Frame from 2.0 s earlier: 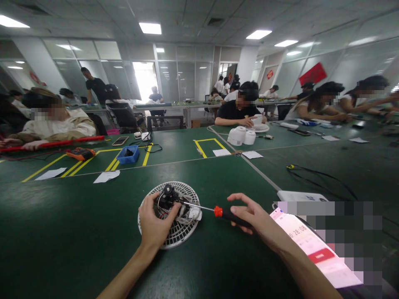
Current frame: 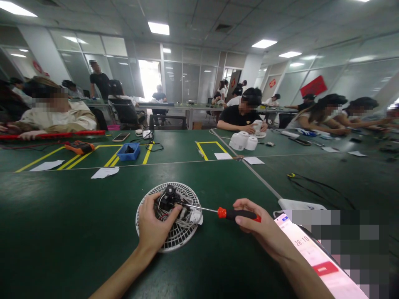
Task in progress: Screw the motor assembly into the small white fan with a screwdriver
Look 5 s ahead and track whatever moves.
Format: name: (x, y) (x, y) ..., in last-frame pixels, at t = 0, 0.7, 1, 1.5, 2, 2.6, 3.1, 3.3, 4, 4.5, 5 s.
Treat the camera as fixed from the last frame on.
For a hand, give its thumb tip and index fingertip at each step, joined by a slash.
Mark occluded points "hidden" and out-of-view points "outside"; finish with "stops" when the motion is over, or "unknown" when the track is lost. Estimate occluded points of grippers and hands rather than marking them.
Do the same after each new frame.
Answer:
right hand: (235, 212)/(234, 206) (234, 211)/(234, 204) (236, 202)/(231, 206) (236, 203)/(228, 205) (235, 205)/(228, 205) (231, 219)/(230, 205) (230, 218)/(228, 210) (230, 207)/(224, 213) (228, 213)/(228, 211) (228, 215)/(226, 211) (228, 211)/(224, 212)

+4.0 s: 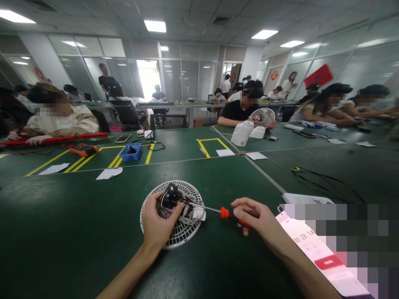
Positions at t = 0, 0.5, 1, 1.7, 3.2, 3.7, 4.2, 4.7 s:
right hand: (231, 209)/(231, 207) (231, 211)/(229, 208) (231, 207)/(227, 208) (233, 205)/(229, 200) (237, 202)/(232, 202) (234, 209)/(235, 202) (234, 205)/(234, 207) (237, 202)/(233, 209)

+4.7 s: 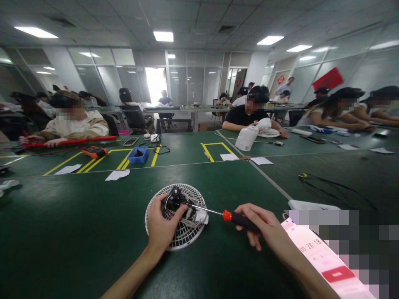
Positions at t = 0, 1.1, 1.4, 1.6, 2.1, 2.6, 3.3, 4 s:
right hand: (241, 207)/(236, 214) (237, 219)/(239, 216) (238, 213)/(236, 215) (238, 211)/(235, 217) (238, 219)/(239, 213) (239, 218)/(236, 211) (236, 216)/(233, 215) (228, 224)/(220, 214)

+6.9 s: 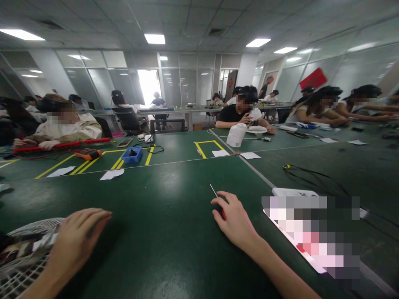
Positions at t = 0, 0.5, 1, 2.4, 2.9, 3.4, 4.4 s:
white fan grille with motor assembly: (28, 253) (28, 253) (28, 253) hidden (162, 209) (176, 207) (175, 208)
left hand: (121, 222)/(121, 216) (187, 214)/(191, 215) (192, 218)/(196, 207) unknown
right hand: (216, 210)/(211, 205) (196, 230)/(190, 230) (197, 229)/(191, 227) (185, 227)/(185, 207) (190, 233)/(182, 235) (187, 245)/(179, 248) (189, 246)/(182, 251)

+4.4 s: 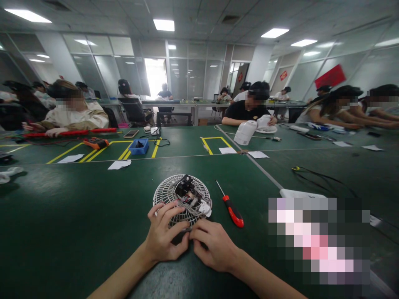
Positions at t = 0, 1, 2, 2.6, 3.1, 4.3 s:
red and black screwdriver: (228, 203) (228, 203) (228, 203) (228, 203) (231, 195) (209, 218)
left hand: (185, 229)/(188, 224) (186, 230)/(192, 225) (187, 226)/(191, 223) (184, 223)/(186, 224) (179, 217)/(182, 218) (163, 210)/(167, 208)
right hand: (195, 240)/(188, 243) (196, 235)/(198, 242) (198, 228)/(203, 237) (220, 209)/(222, 211) (232, 198)/(230, 195) (216, 213)/(214, 220)

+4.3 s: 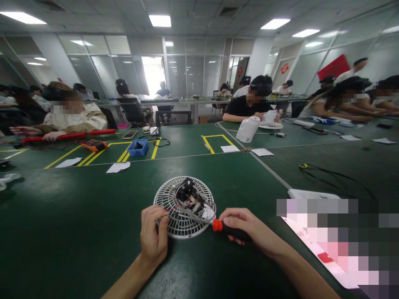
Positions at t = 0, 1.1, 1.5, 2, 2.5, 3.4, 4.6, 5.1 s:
red and black screwdriver: (213, 224) (210, 238) (216, 226) (216, 224) (216, 226) (215, 225) (228, 229) (243, 218)
left hand: (163, 217)/(168, 215) (171, 221)/(177, 219) (169, 217)/(173, 214) (169, 219)/(173, 216) (168, 221)/(173, 217) (168, 218)/(171, 216) (178, 215)/(185, 212) (189, 210)/(189, 200)
right hand: (220, 220)/(218, 227) (218, 233)/(219, 238) (222, 221)/(222, 228) (222, 218)/(222, 227) (222, 221)/(221, 229) (221, 221)/(220, 229) (231, 225)/(229, 234) (242, 212)/(243, 222)

